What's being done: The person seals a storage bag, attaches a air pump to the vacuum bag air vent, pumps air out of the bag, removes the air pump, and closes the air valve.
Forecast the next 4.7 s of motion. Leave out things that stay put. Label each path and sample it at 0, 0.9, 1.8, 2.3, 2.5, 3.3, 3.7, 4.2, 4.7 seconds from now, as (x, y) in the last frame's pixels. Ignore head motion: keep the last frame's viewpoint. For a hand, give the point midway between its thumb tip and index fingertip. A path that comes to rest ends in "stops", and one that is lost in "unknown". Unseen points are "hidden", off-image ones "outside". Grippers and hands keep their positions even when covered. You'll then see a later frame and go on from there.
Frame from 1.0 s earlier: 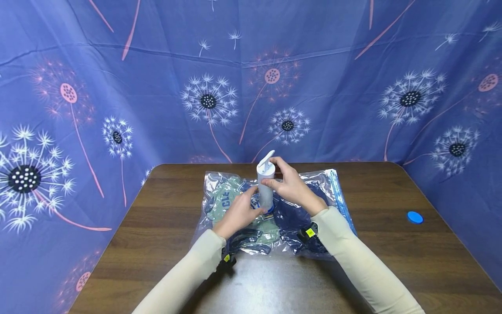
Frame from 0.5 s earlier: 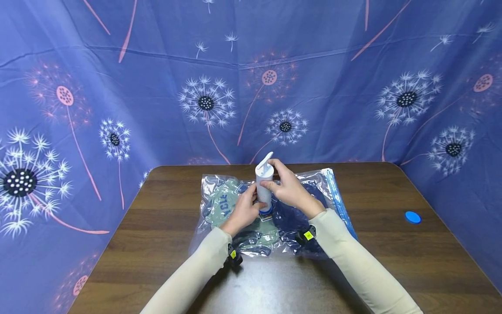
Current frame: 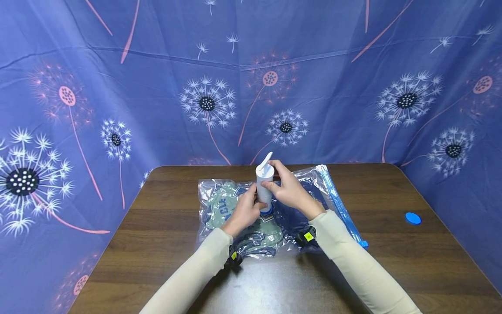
left hand: (270, 198) (245, 224) (244, 225) (245, 225) (245, 225) (245, 226) (256, 206) (269, 191) (269, 191)

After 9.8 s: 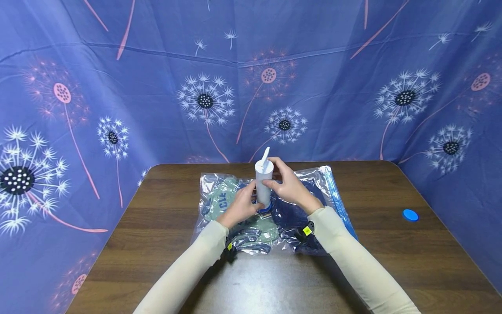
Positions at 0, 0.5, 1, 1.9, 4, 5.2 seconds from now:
white hand air pump: (264, 182) (266, 180) (268, 179) (267, 178) hidden (367, 179)
left hand: (269, 195) (269, 195) (271, 195) (269, 193) (246, 229) (245, 230)

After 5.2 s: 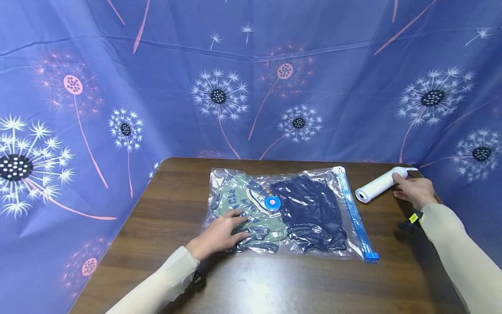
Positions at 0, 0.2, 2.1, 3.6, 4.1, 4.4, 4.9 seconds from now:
round blue valve cap: hidden hidden (405, 222) (288, 208) (274, 203) (271, 202) (270, 202)
right hand: (407, 180) (408, 180) (415, 223) (292, 211) (279, 208) (276, 206) (273, 205)

